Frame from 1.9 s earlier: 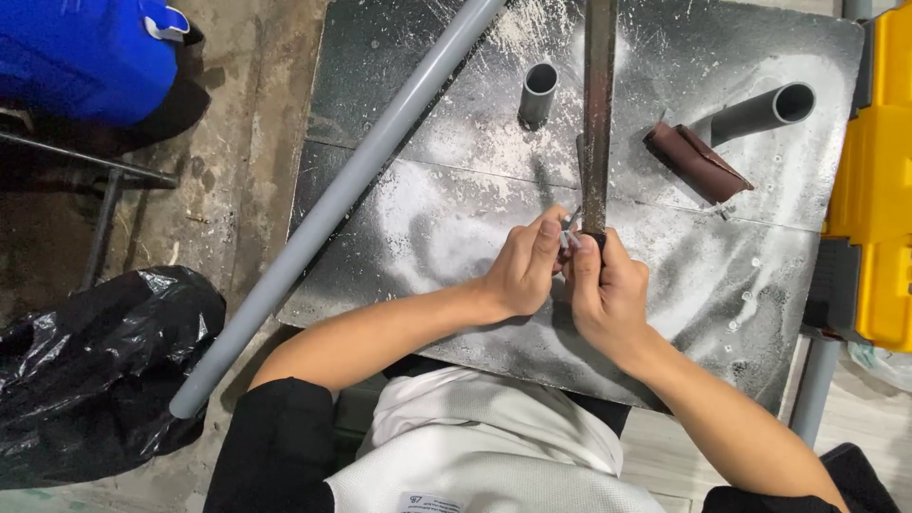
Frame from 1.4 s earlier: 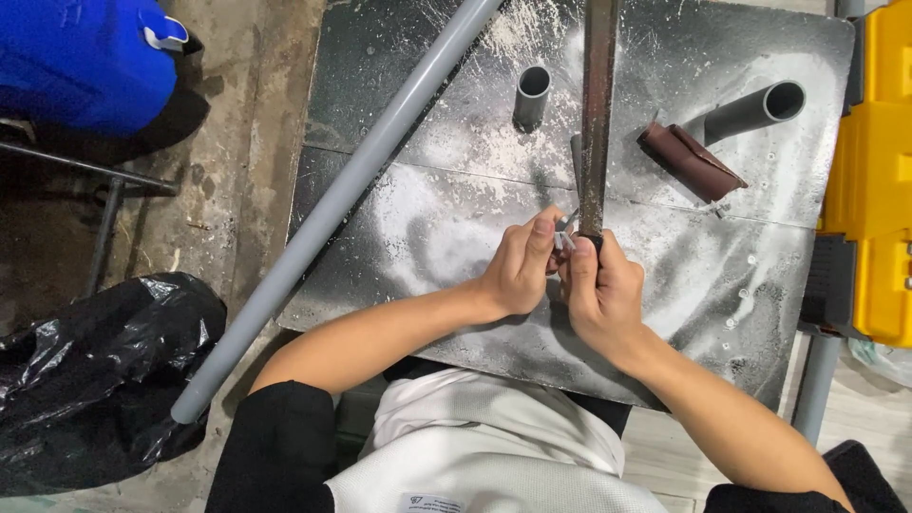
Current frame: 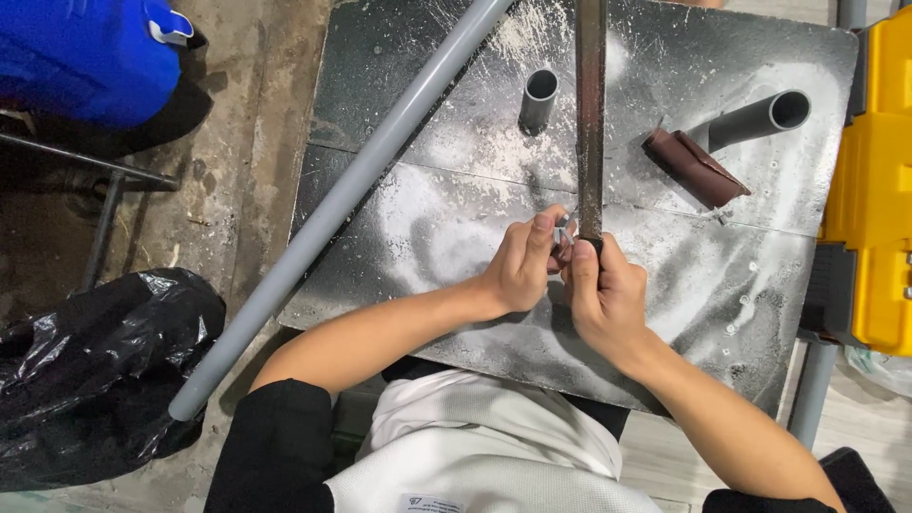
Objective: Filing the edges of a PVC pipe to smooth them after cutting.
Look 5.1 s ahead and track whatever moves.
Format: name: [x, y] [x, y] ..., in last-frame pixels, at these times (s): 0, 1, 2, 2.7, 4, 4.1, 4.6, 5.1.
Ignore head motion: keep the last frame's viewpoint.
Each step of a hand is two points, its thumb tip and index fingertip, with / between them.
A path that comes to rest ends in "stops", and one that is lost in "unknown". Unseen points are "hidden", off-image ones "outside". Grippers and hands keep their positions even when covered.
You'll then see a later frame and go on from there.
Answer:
long metal blade with black handle: [590, 128] [612, 109] [591, 114] [597, 118] [580, 118] [582, 117] [576, 120] [605, 119]
small gray PVC piece: [560, 232] [561, 219] [560, 219] [566, 220] [554, 210] [554, 208] [554, 214] [571, 227]
left hand: [544, 210]/[571, 254] [536, 199]/[567, 249] [540, 198]/[567, 245] [548, 202]/[571, 248] [531, 192]/[560, 246] [529, 191]/[558, 242] [532, 195]/[560, 242] [556, 210]/[574, 253]

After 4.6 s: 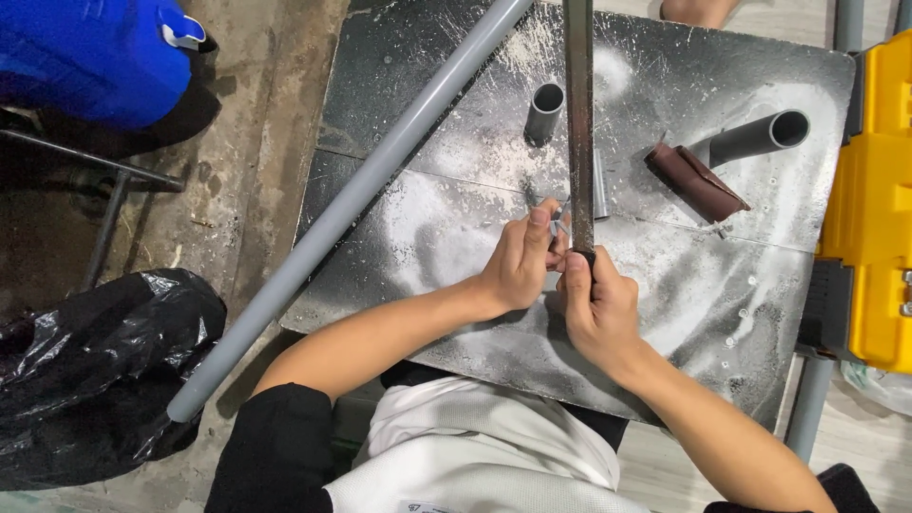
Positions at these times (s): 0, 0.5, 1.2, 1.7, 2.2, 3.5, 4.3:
long metal blade with black handle: [580, 135] [608, 136] [603, 139] [592, 140] [586, 141] [604, 145] [683, 142]
small gray PVC piece: [557, 225] [573, 238] [568, 239] [559, 230] [560, 225] [569, 242] [564, 235]
left hand: [537, 206]/[562, 253] [560, 221]/[575, 263] [549, 219]/[576, 263] [539, 209]/[566, 257] [539, 207]/[563, 254] [552, 228]/[577, 265] [544, 218]/[567, 263]
right hand: [576, 253]/[555, 273] [594, 248]/[567, 270] [590, 250]/[567, 276] [583, 256]/[561, 273] [579, 254]/[557, 272] [587, 254]/[565, 272] [659, 253]/[604, 244]

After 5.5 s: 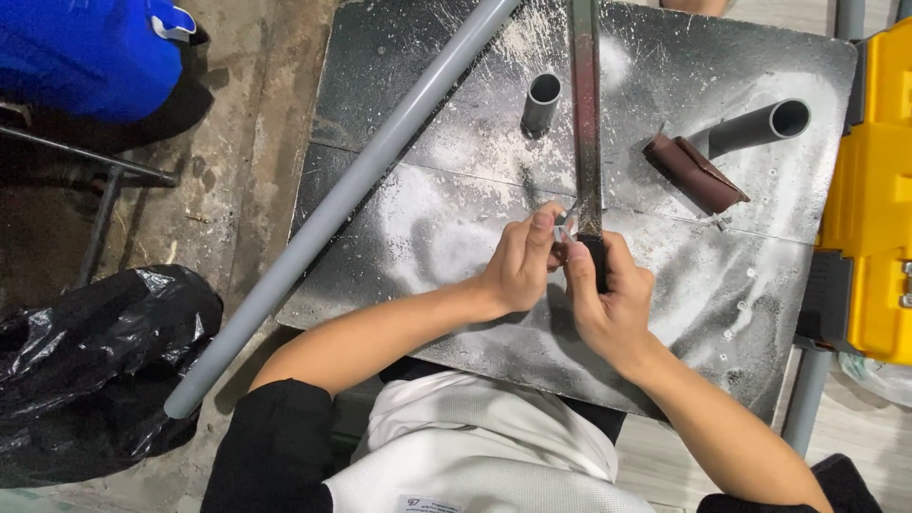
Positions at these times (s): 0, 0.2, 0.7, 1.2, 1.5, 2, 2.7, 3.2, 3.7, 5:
long metal blade with black handle: [587, 128] [585, 128] [591, 126] [591, 127] [601, 128] [583, 130] [601, 127] [612, 126] [583, 124] [579, 123]
small gray PVC piece: [561, 228] [563, 229] [563, 231] [565, 230] [558, 219] [555, 222] [573, 233] [563, 222] [556, 217] [554, 208]

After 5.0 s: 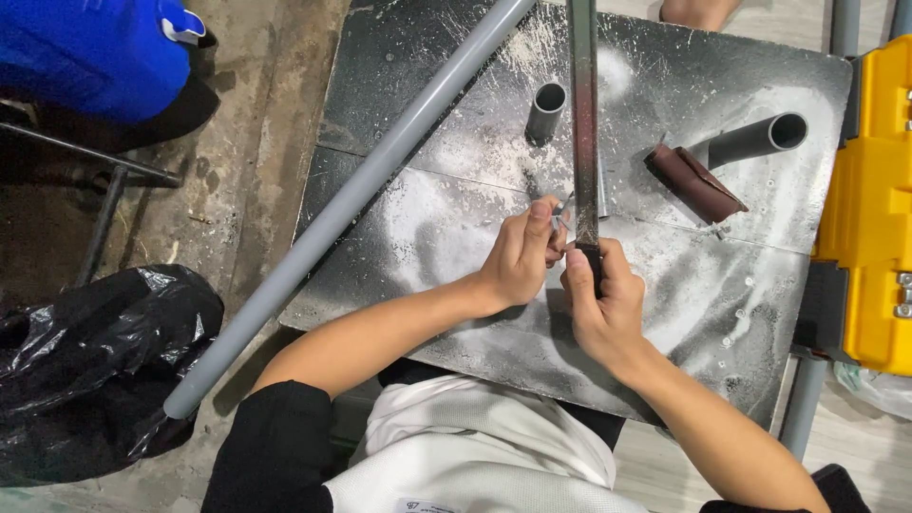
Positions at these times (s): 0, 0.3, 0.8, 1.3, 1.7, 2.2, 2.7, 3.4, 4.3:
long metal blade with black handle: [584, 133] [587, 132] [576, 135] [583, 134] [587, 135] [564, 138] [595, 135] [587, 134] [583, 135]
left hand: [537, 200]/[566, 241] [533, 197]/[563, 238] [531, 195]/[561, 240] [536, 200]/[564, 241] [541, 204]/[566, 253] [522, 187]/[552, 241] [543, 206]/[565, 252] [539, 200]/[561, 247] [536, 198]/[563, 246]

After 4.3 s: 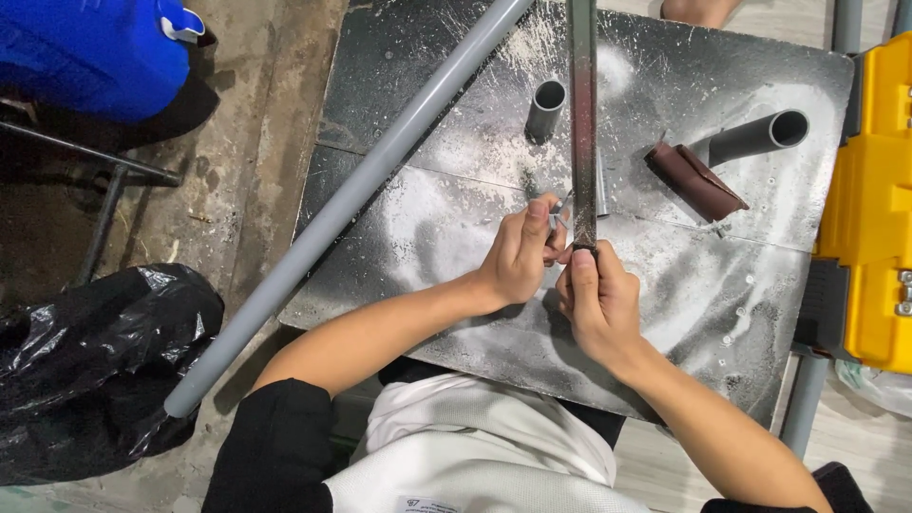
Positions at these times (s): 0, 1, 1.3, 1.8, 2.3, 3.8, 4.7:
long metal blade with black handle: [583, 134] [590, 138] [590, 140] [588, 140] [585, 140] [556, 145] [583, 142]
small gray PVC piece: [557, 212] [561, 221] [560, 221] [558, 218] [558, 220] [537, 192] [554, 209]
left hand: [535, 196]/[563, 245] [537, 209]/[563, 251] [536, 205]/[562, 253] [532, 205]/[562, 249] [533, 205]/[562, 249] [509, 178]/[544, 228] [532, 190]/[553, 248]
right hand: [588, 251]/[560, 262] [574, 256]/[552, 271] [577, 255]/[555, 270] [580, 254]/[557, 269] [578, 251]/[555, 269] [556, 264]/[541, 281] [570, 254]/[548, 271]

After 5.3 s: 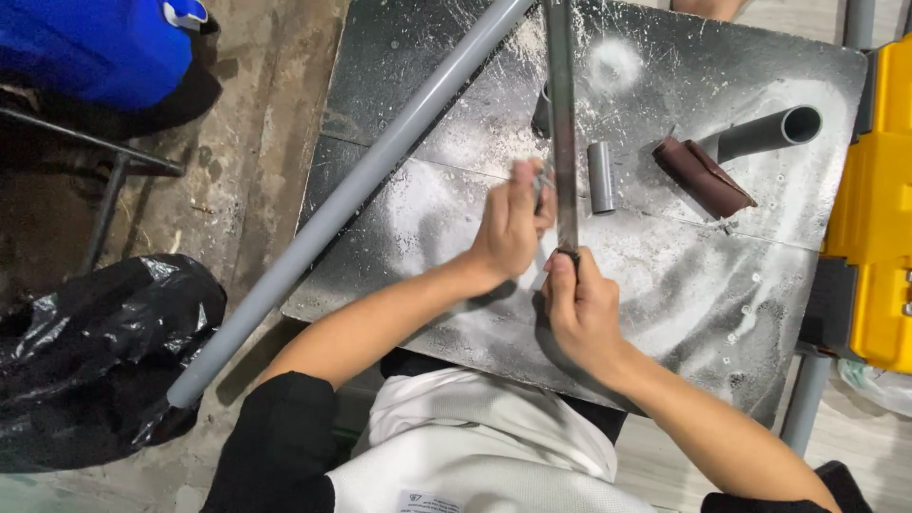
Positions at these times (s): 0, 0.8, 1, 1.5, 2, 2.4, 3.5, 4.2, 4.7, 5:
long metal blade with black handle: [563, 137] [560, 135] [592, 135] [602, 134] [621, 129] [629, 122] [601, 127] [640, 113] [631, 125] [621, 126]
small gray PVC piece: [542, 184] [537, 178] [559, 194] [565, 220] [578, 222] [564, 203] [568, 201] [587, 210] [590, 219] [583, 226]
left hand: [520, 164]/[550, 221] [510, 154]/[540, 214] [537, 175]/[551, 239] [551, 197]/[566, 252] [567, 205]/[564, 258] [547, 181]/[549, 247] [548, 180]/[564, 236] [589, 204]/[579, 228] [590, 213]/[589, 240] [575, 206]/[589, 235]
right hand: [561, 257]/[544, 273] [559, 257]/[543, 276] [575, 250]/[555, 268] [584, 244]/[560, 262] [594, 238]/[573, 256] [604, 238]/[579, 253] [588, 240]/[565, 256] [631, 231]/[600, 245] [630, 231]/[600, 258] [618, 230]/[593, 252]

